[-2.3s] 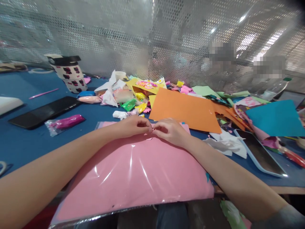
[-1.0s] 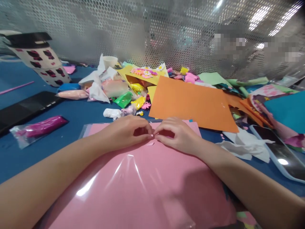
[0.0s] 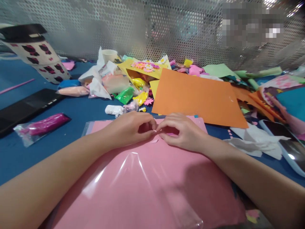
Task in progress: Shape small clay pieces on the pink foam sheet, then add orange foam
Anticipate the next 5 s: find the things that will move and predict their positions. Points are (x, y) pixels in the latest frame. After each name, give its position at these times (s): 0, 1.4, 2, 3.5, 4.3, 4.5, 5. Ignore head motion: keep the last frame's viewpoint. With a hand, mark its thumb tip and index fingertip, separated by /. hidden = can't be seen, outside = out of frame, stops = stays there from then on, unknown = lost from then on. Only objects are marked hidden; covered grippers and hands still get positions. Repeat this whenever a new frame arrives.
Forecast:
left hand: (155, 133)/(152, 133) (157, 135)/(153, 133) (153, 124)/(154, 126) (155, 130)/(154, 132) (156, 129)/(157, 131) (156, 130)/(158, 133) (158, 131)/(157, 135)
right hand: (160, 133)/(158, 134) (158, 132)/(159, 134) (161, 124)/(160, 127) (161, 126)/(157, 127) (162, 127)/(156, 126) (162, 128)/(156, 128) (157, 132)/(157, 131)

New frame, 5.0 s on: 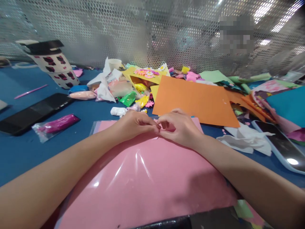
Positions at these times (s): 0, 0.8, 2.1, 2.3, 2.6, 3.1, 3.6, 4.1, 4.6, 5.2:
small pink clay piece: (159, 127) (157, 124) (159, 120) (160, 121) (160, 121) (159, 121) (159, 121) (158, 121) (158, 122) (157, 138)
left hand: (158, 128)/(157, 132) (160, 127)/(161, 127) (158, 121)/(158, 119) (158, 121)/(157, 121) (158, 121)/(157, 120) (157, 121)/(156, 121) (157, 120)/(154, 120) (158, 122)/(155, 120) (157, 123)/(155, 121) (152, 131)/(155, 137)
right hand: (157, 130)/(157, 129) (158, 124)/(158, 125) (160, 121)/(160, 122) (159, 122)/(159, 122) (159, 122)/(158, 121) (158, 122)/(158, 121) (158, 122)/(158, 120) (158, 122)/(159, 121) (159, 122)/(159, 124) (159, 140)/(159, 140)

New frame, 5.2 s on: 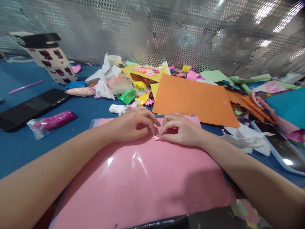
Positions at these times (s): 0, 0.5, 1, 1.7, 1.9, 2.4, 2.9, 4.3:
small pink clay piece: (156, 136) (156, 136) (155, 137) (157, 125) (157, 125) (158, 123) (159, 118) (158, 118)
left hand: (151, 129)/(154, 135) (152, 130)/(154, 137) (152, 131)/(155, 139) (157, 122)/(156, 126) (156, 125)/(156, 128) (158, 123)/(156, 128) (156, 118)/(159, 116) (157, 118)/(155, 118)
right hand: (158, 138)/(159, 138) (159, 138)/(158, 138) (160, 136)/(158, 136) (158, 125)/(158, 127) (159, 125)/(158, 126) (159, 124)/(158, 124) (161, 118)/(160, 119) (159, 117)/(159, 120)

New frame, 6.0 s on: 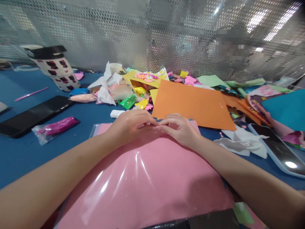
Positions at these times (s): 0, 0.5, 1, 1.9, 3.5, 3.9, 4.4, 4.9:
orange foam sheet: (193, 104) (193, 104) (193, 104) (193, 104) (214, 97) (211, 95) (206, 94) (206, 94)
yellow card with clay flowers: (143, 79) (143, 79) (143, 79) (143, 79) (144, 64) (138, 70) (138, 66) (137, 66)
left hand: (158, 126)/(157, 127) (157, 128)/(154, 126) (154, 128)/(154, 128) (151, 118)/(153, 119) (140, 72)/(141, 63) (141, 83)/(141, 74) stops
right hand: (156, 127)/(156, 131) (158, 129)/(150, 129) (159, 132)/(147, 128) (159, 129)/(148, 121) (177, 100)/(171, 96) (167, 89)/(167, 88) (160, 83)/(153, 74) (153, 82)/(151, 81)

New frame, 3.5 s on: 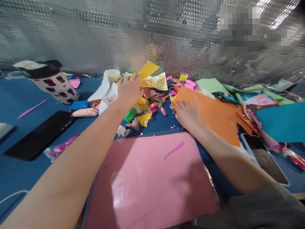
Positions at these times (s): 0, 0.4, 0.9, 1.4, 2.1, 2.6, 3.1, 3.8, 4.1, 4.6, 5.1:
orange foam sheet: (211, 114) (208, 113) (204, 112) (204, 112) (208, 110) (214, 108) (217, 107) (221, 121) stops
yellow card with clay flowers: (143, 74) (138, 81) (137, 78) (136, 77) (140, 84) stops
brown clay packet: (151, 94) (151, 94) (149, 89) (147, 91) (150, 101) hidden hidden hidden hidden hidden hidden
blue clay packet: hidden hidden hidden hidden hidden (164, 92) (165, 92) (155, 98) (155, 97) (156, 97) (163, 101)
left hand: (140, 86)/(141, 75) (141, 97)/(140, 87) (140, 98)/(139, 86) (140, 98)/(138, 85) (144, 99)/(143, 98) (144, 99)/(143, 99) (143, 96)/(142, 97) (155, 99)/(150, 104) (152, 98)/(153, 98) (151, 98)/(153, 95) (162, 102)/(158, 105)
right hand: (176, 112)/(171, 107) (167, 100)/(166, 97) (160, 92)/(153, 82) (153, 91)/(150, 89) (153, 104)/(153, 104) (171, 98)/(166, 94) (171, 85)/(167, 83) (156, 96)/(153, 95) (161, 95)/(156, 94) (161, 99)/(157, 97) (164, 98)/(166, 104)

